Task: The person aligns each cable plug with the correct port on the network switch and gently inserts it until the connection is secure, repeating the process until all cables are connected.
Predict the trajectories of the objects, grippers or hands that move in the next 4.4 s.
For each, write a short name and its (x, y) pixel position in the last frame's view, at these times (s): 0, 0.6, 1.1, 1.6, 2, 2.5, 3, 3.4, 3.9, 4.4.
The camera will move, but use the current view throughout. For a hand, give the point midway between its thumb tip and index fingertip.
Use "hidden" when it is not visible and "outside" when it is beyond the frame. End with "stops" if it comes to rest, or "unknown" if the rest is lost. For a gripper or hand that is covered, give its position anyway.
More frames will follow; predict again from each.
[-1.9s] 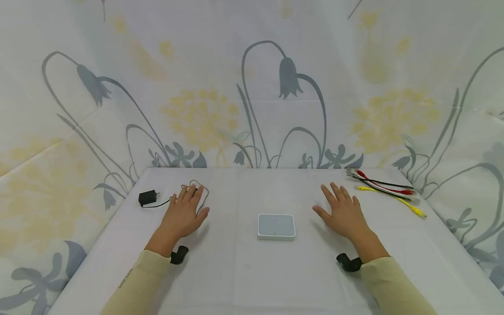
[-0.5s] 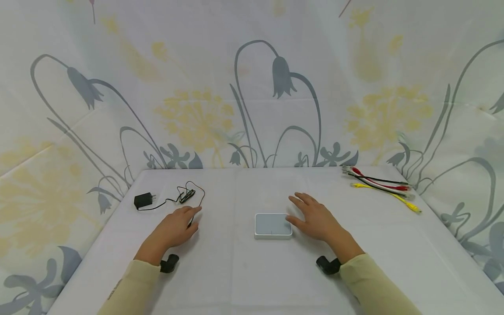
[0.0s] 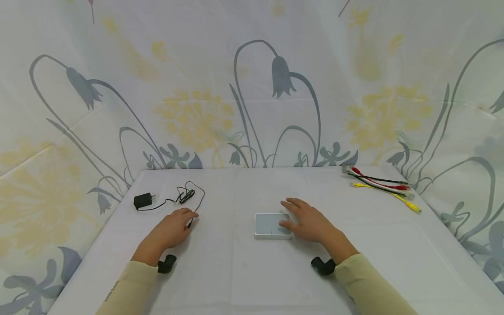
left hand: (196, 220) (192, 224) (194, 225) (201, 225) (206, 225) (217, 220) (223, 217) (229, 221) (234, 223) (237, 224)
right hand: (282, 212) (275, 219) (275, 225) stops

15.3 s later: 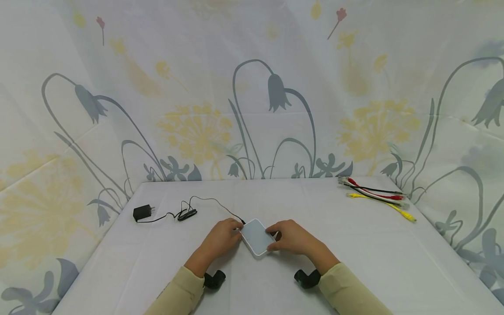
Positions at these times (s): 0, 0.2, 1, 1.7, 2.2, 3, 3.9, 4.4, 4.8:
white network switch: (257, 237) (255, 238) (244, 234) (233, 229) stops
right hand: (268, 240) (266, 240) (254, 239) (240, 232) (241, 232) (259, 228) (297, 213) (315, 205) (324, 200)

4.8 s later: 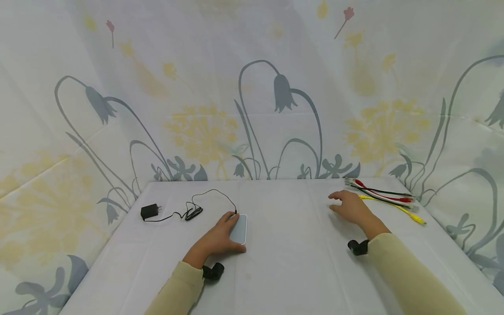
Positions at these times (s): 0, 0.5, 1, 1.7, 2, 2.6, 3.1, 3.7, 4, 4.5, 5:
yellow ethernet cable: (392, 204) (392, 204) (392, 204) (393, 205) (393, 205) (393, 206) (396, 209) (388, 216) (379, 217) (370, 223) (361, 221)
right hand: (330, 202) (340, 196) (349, 197) (357, 199) (358, 200) (362, 204) (359, 206) (351, 204) (347, 204) (338, 205) (329, 206)

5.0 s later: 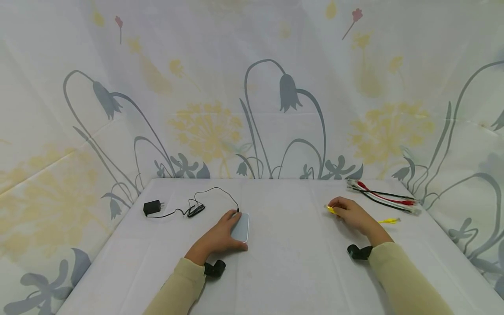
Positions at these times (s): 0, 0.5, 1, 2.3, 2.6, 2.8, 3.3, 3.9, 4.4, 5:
yellow ethernet cable: (364, 222) (356, 221) (347, 221) (320, 226) (315, 226) (311, 226) (303, 228) (291, 230) (284, 232) (280, 233)
right hand: (331, 206) (326, 212) (320, 215) (297, 224) (292, 226) (289, 226) (281, 229) (269, 232) (262, 234) (259, 237)

